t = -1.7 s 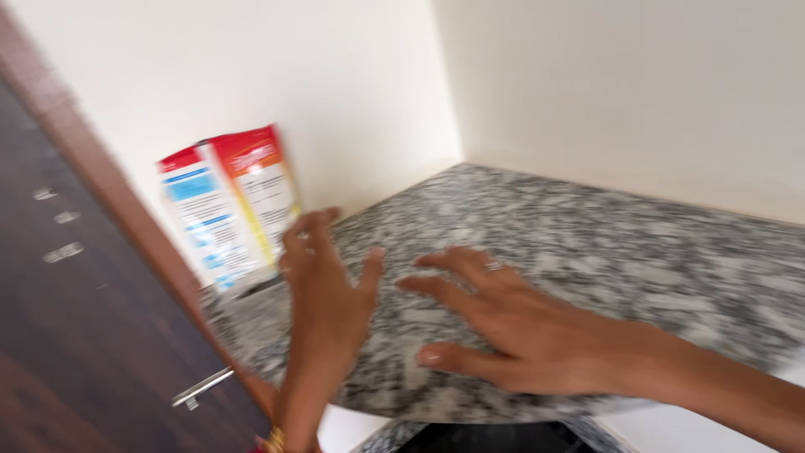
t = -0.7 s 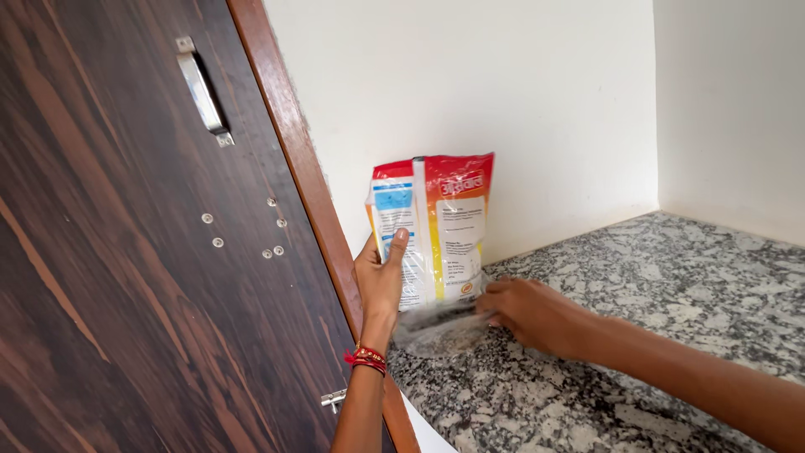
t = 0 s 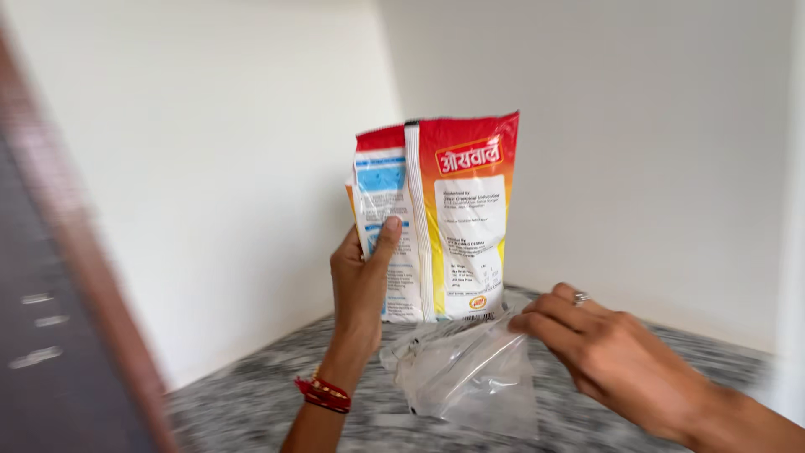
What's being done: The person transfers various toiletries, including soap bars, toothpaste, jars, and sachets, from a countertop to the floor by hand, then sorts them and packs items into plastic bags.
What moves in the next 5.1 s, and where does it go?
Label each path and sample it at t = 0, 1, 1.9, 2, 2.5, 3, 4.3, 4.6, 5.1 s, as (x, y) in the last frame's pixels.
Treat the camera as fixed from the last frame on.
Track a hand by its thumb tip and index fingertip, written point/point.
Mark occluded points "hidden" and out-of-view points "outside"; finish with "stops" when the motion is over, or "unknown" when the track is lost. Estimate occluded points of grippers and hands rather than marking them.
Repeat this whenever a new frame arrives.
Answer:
red and white detergent packet: (434, 216) outside outside outside outside outside stops
clear plastic bag: (465, 375) hidden outside outside outside outside outside outside outside
left hand: (394, 220)/(403, 220) outside outside outside outside outside outside outside outside

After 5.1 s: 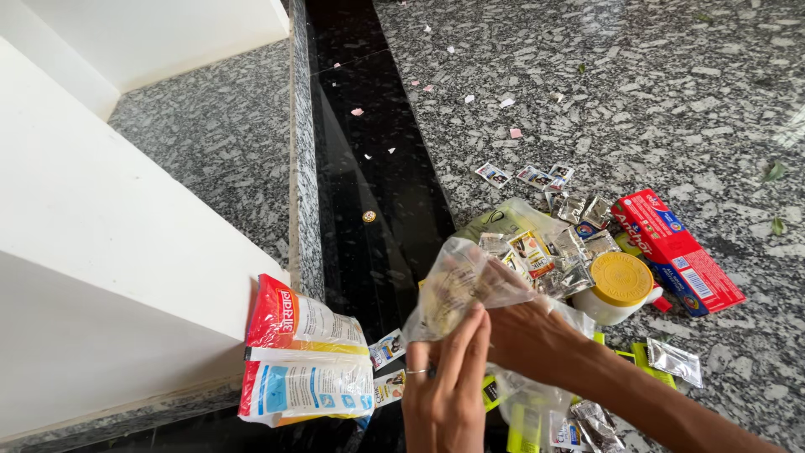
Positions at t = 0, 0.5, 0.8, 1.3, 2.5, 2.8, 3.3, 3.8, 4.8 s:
clear plastic bag: (484, 315) (475, 317) (476, 326) (425, 375) (429, 424) (425, 432) (430, 411) (434, 424) (449, 418)
green soap bar: (491, 393) (491, 393) (491, 393) (491, 393) (434, 402) (422, 417) outside outside outside
green soap bar: (523, 435) (523, 435) (523, 435) (523, 435) (523, 435) hidden hidden hidden (502, 374)
left hand: (463, 358)/(483, 315) (449, 350)/(432, 295) (437, 367)/(420, 294) (366, 353)/(369, 311) (415, 397)/(429, 338) (417, 401)/(410, 330) (408, 386)/(411, 329) (403, 389)/(406, 331) (403, 390)/(414, 356)
right hand: (464, 338)/(435, 305) (465, 350)/(442, 306) (463, 323)/(469, 264) (526, 327)/(513, 311) (443, 390)/(440, 359) (444, 409)/(426, 395) (465, 445)/(458, 422) (473, 417)/(451, 419) (521, 373)/(509, 350)

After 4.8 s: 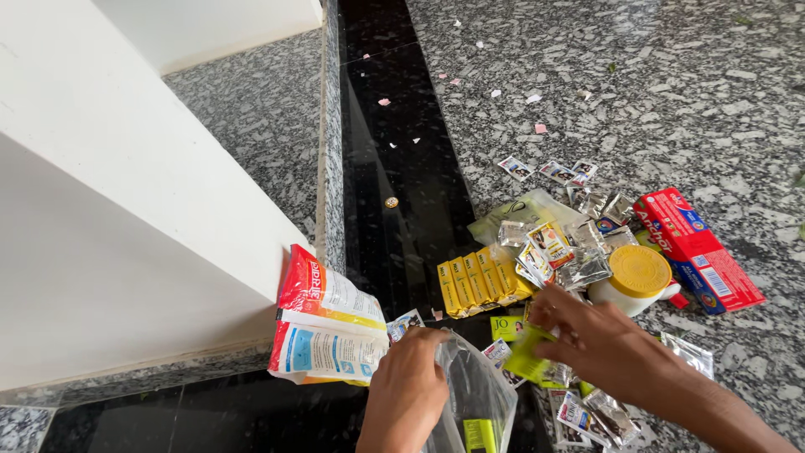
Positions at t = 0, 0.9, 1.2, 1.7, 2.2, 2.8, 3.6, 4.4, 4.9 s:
green soap bar: (530, 356) (456, 402) (462, 399) (464, 396) (463, 401) (459, 402) (454, 405) (456, 402) hidden
green soap bar: (507, 328) (507, 328) (507, 328) (495, 335) (503, 329) (463, 429) (467, 441) stops
green soap bar: (629, 363) (629, 363) (629, 363) (629, 363) (629, 363) (629, 363) hidden (470, 357) (452, 411)
left hand: (429, 367)/(441, 336) (429, 368)/(439, 335) (433, 374)/(446, 342) (431, 373)/(443, 351) (429, 379)/(440, 356) (430, 377)/(434, 347) stops
right hand: (546, 359)/(534, 337) (475, 392)/(455, 379) (492, 333)/(478, 330) (519, 336)/(483, 317) (505, 327)/(496, 311) (471, 414)/(458, 402) (550, 336)/(538, 328) (481, 365)/(477, 348) (459, 400)/(450, 389)

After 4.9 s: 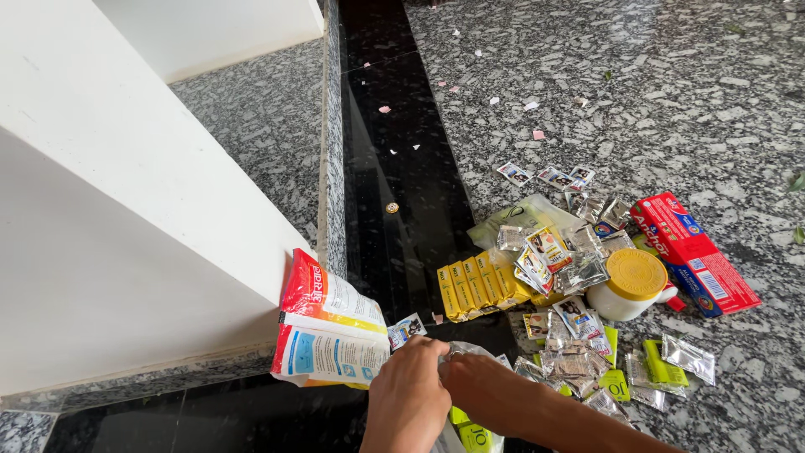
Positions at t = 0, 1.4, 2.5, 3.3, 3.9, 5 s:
green soap bar: (613, 385) (599, 371) (463, 415) (476, 444) hidden hidden
green soap bar: hidden hidden (552, 386) (550, 373) (461, 416) (464, 408)
right hand: (467, 402)/(457, 391) (598, 396)/(595, 352) (482, 435)/(471, 421) (554, 392)/(540, 350) (475, 398)/(447, 381) (515, 365)/(500, 360)

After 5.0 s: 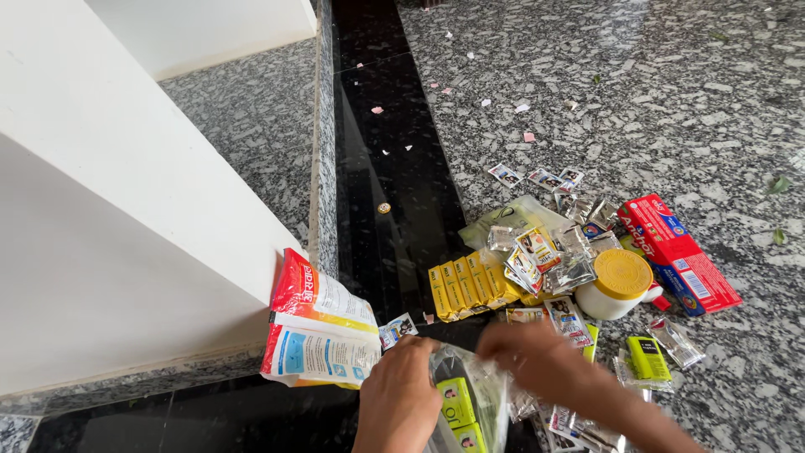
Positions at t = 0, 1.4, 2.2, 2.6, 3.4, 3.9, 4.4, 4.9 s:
clear plastic bag: (465, 399) (462, 386) (464, 393) (465, 394) (453, 399) (456, 396) (448, 397) (465, 399)
green soap bar: (589, 344) (449, 388) (456, 403) (456, 399) hidden hidden hidden hidden
green soap bar: (648, 357) (648, 357) (648, 357) (632, 353) (444, 402) (441, 408) (453, 411) (452, 407)
right hand: (505, 361)/(490, 357) (459, 434)/(451, 409) (666, 386)/(614, 334) (626, 385)/(611, 320) (463, 395)/(437, 355) (468, 423)/(446, 385) (457, 418)/(457, 380) (518, 342)/(505, 303)

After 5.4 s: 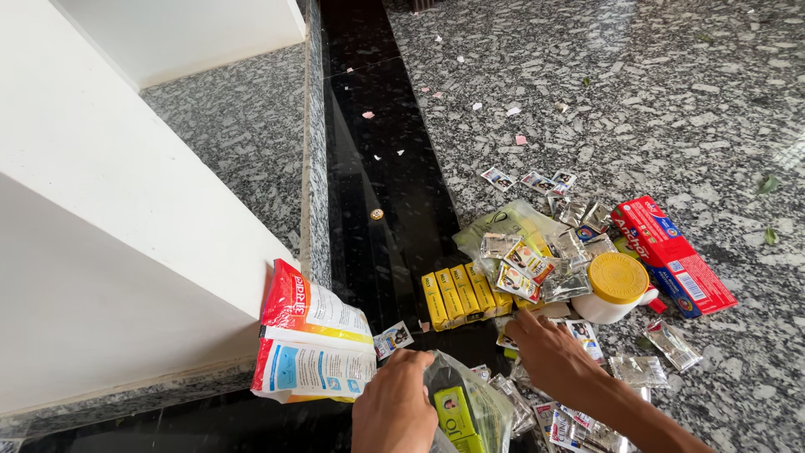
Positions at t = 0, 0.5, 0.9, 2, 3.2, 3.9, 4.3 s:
clear plastic bag: (468, 405) (471, 406) (470, 405) (460, 400) (463, 393) (452, 386) (446, 385)
green soap bar: (513, 352) (525, 361) (518, 364) (453, 405) (452, 406) (456, 399) (449, 398)
yellow soap multipack: (463, 294) (463, 294) (463, 294) (463, 294) (453, 295) (407, 284) (406, 290)
right hand: (531, 348)/(510, 335) (555, 340)/(533, 319) (530, 381)/(508, 342) (464, 447)/(456, 430) (475, 320)/(442, 266) (398, 313)/(418, 267) (500, 264)/(493, 240)

